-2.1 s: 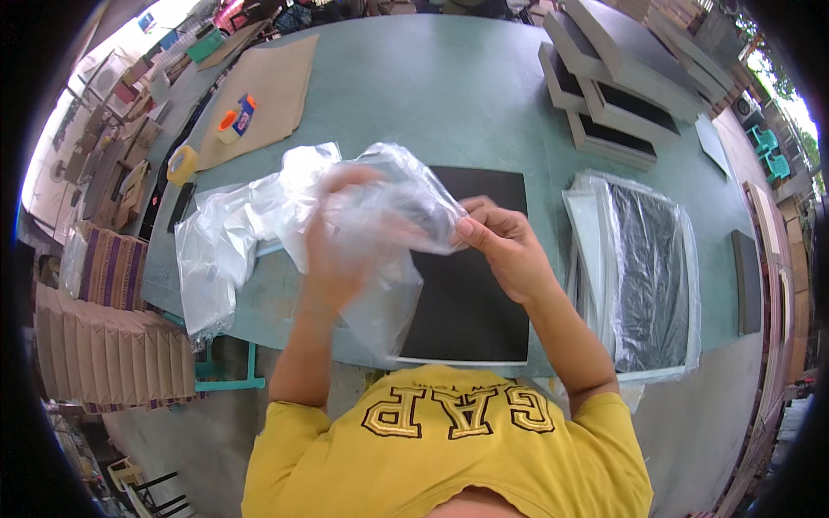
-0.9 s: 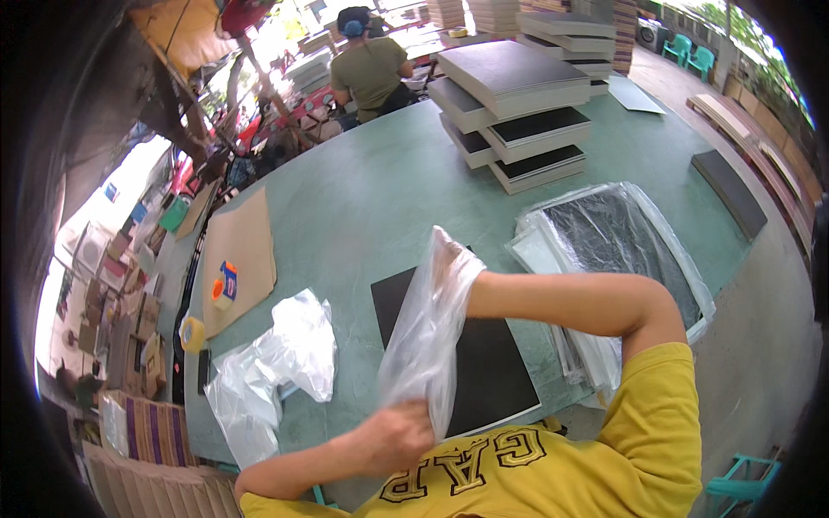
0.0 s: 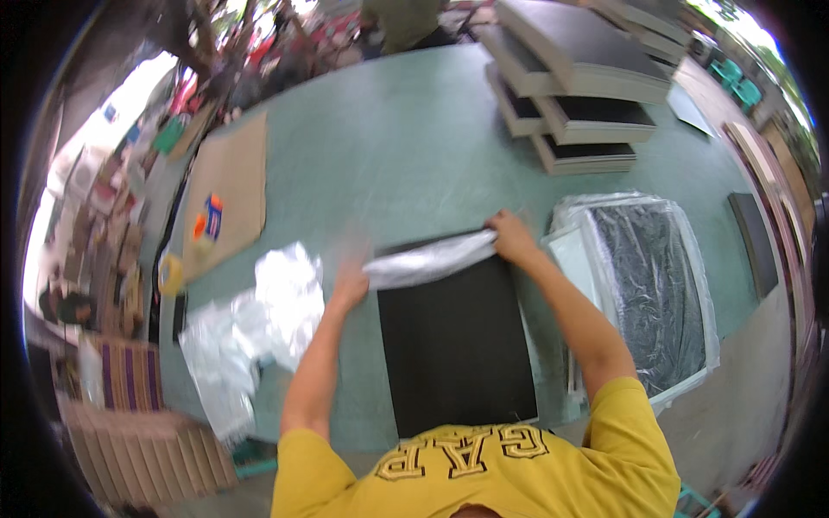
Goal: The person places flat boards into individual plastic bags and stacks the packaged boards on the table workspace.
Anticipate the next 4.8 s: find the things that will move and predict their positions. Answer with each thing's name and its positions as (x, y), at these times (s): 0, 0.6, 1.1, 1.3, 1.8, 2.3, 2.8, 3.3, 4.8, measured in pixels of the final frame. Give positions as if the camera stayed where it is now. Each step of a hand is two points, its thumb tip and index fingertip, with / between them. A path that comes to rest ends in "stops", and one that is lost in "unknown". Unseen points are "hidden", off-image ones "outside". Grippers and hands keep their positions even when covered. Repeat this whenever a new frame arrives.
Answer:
black and white flat board: (456, 339) (442, 329) (454, 330) (455, 340) (460, 338) (442, 347) (590, 253) (652, 291) (660, 302)
clear plastic bag: (430, 259) (421, 220) (452, 299) (451, 295) (456, 309) (442, 343) (591, 248) (652, 287) (660, 299)
left hand: (355, 275)/(362, 249) (305, 246)/(307, 231) (370, 403)/(374, 405) (402, 370)/(391, 347) (374, 377)/(376, 360) (366, 435)/(374, 426) (442, 429)/(470, 424) (431, 384)/(445, 375) (425, 335)/(417, 321)
right hand: (498, 238)/(486, 228) (520, 205)/(506, 190) (534, 378)/(542, 374) (476, 379)/(484, 356) (542, 357)/(540, 328) (522, 430)/(521, 393) (684, 334)/(699, 322) (678, 374)/(686, 366) (486, 349)/(482, 351)

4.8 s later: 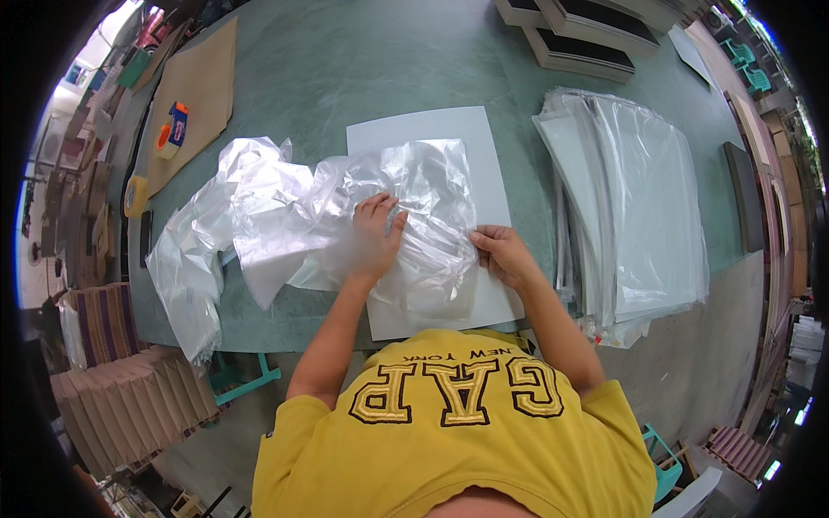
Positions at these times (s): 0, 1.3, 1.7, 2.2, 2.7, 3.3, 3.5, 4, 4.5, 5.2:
black and white flat board: (447, 214) (447, 214) (447, 214) (447, 214) (447, 214) (447, 214) (447, 214) (447, 214) (447, 214) (417, 185)
clear plastic bag: (408, 227) (410, 278) (400, 263) (388, 258) (359, 274) (501, 264) (409, 296) (429, 215) (389, 157) (405, 76)
clear plastic bag: hidden hidden hidden hidden hidden hidden hidden (311, 213) (328, 257) (273, 200)
left hand: (402, 215)/(392, 200) (400, 255)/(392, 256) (347, 230)/(340, 236) (357, 227)/(348, 235) (395, 244)/(387, 259) (333, 322)/(340, 304) (332, 335)/(333, 323) (360, 285)/(358, 278) (311, 168)/(308, 160) (291, 116)/(304, 97)
right hand: (469, 233)/(464, 236) (482, 251)/(477, 252) (493, 208)/(475, 217) (491, 187)/(479, 208) (449, 228)/(446, 162) (536, 260)/(495, 271) (491, 292)/(488, 279) (492, 228)/(487, 213) (472, 145)/(456, 131) (548, 59)/(532, 51)

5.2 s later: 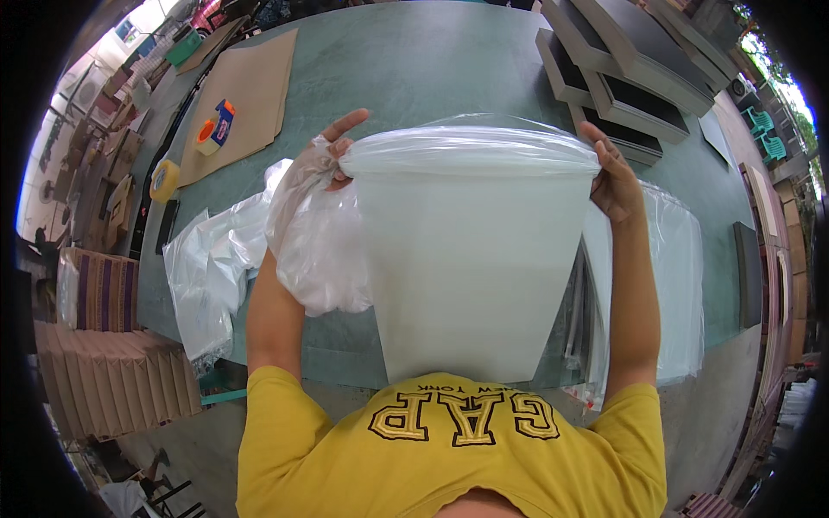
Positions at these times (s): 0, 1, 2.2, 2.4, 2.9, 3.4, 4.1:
black and white flat board: (469, 259) (464, 276) (418, 277) (422, 284) (432, 287) (413, 245) (666, 297)
clear plastic bag: (469, 149) (468, 240) (410, 259) (416, 265) (435, 286) (412, 244) (670, 295)
clear plastic bag: (321, 240) (312, 337) (308, 403) (310, 406) (347, 412) (415, 417) (390, 364)
left hand: (353, 162)/(368, 145) (375, 288)/(382, 262) (375, 361)/(375, 358) (360, 357)/(359, 347) (357, 393)/(358, 388) (381, 370)/(387, 372) (384, 322)/(394, 321)
right hand: (595, 152)/(581, 142) (530, 304)/(532, 276) (448, 325)/(432, 297) (510, 315)/(502, 286) (518, 388)/(510, 362) (488, 329)/(495, 293) (682, 368)/(683, 365)

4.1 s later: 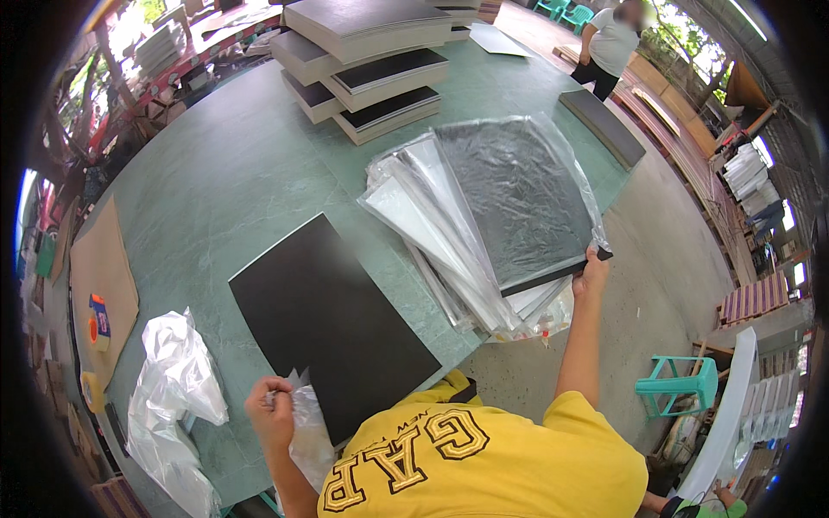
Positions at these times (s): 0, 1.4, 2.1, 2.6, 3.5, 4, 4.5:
black and white flat board: (521, 205) (492, 209) stops
clear plastic bag: (521, 201) (490, 206) stops
clear plastic bag: (308, 427) (290, 386) (289, 385) (286, 392) (295, 389) (291, 397) (288, 401)
left hand: (280, 398)/(285, 392) (319, 340)/(282, 320) (321, 355)/(321, 350) (332, 360)/(311, 341) (324, 348)/(306, 333) (224, 471)/(225, 469) (284, 350)/(276, 344)
right hand: (588, 245)/(588, 242) (367, 362)/(359, 360) (357, 341)/(362, 343) (335, 340)/(336, 346) (322, 306)/(326, 313) (359, 249)/(353, 253) (288, 276)/(288, 294)

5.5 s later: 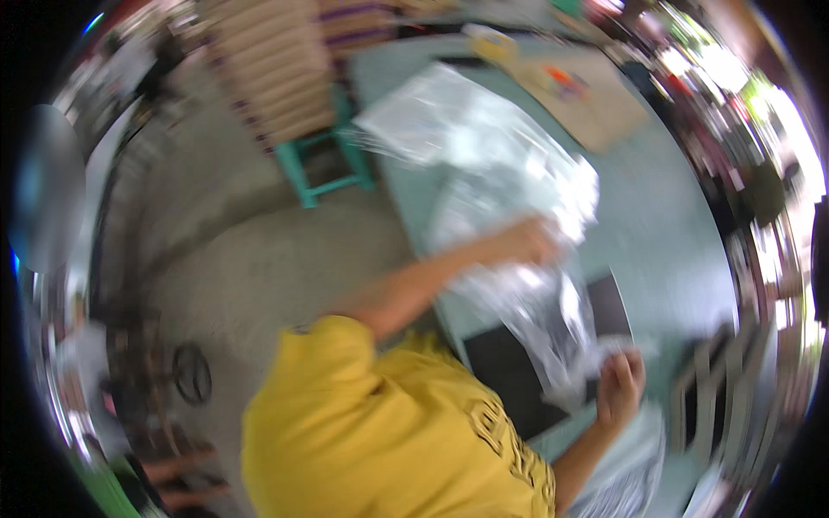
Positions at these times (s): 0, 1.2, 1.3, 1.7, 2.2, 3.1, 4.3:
clear plastic bag: (544, 311) (512, 298) (506, 291) (491, 270) (524, 290) (599, 362) (580, 302)
left hand: (552, 268)/(559, 249) (594, 352)/(579, 337) (592, 336)/(584, 331) (557, 326)/(549, 310) (523, 269)/(519, 266) (643, 328)/(621, 340) (561, 237)/(564, 229)
right hand: (615, 356)/(618, 357) (609, 321)/(591, 331) (619, 316)/(598, 325) (586, 306)/(574, 315) (635, 340)/(628, 328) (596, 347)/(609, 334) (604, 375)/(609, 356)

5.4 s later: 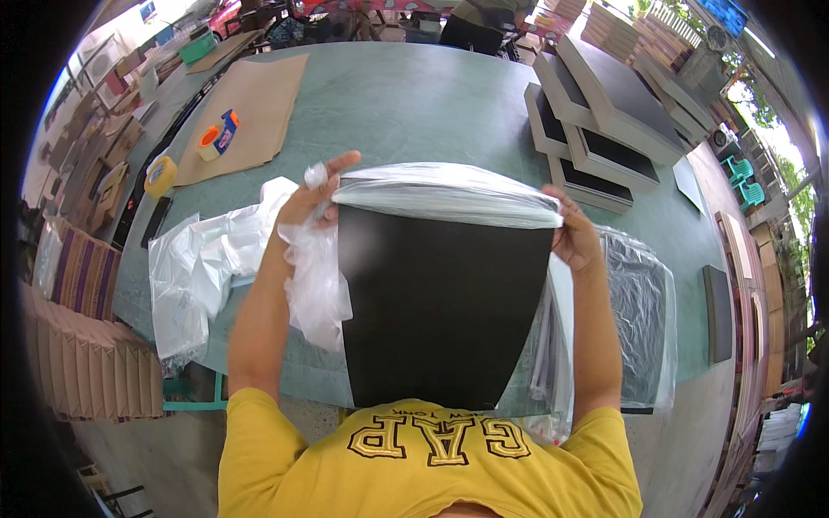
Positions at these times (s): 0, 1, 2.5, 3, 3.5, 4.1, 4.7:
black and white flat board: (443, 298) (428, 311) (623, 329) (609, 323) stops
clear plastic bag: (447, 194) (427, 275) (624, 326) (607, 320) stops
clear plastic bag: (315, 278) (267, 349) (354, 346) (316, 341) (236, 334) (375, 331) (365, 344)
left hand: (330, 193)/(341, 175) (346, 324)/(345, 308) (312, 334)/(320, 332) (293, 308)/(300, 309) (195, 288)/(202, 279) (331, 239)/(340, 248) (413, 345)/(416, 333)
right hand: (548, 210)/(535, 200) (500, 329)/(497, 301) (634, 397)/(646, 397) unknown

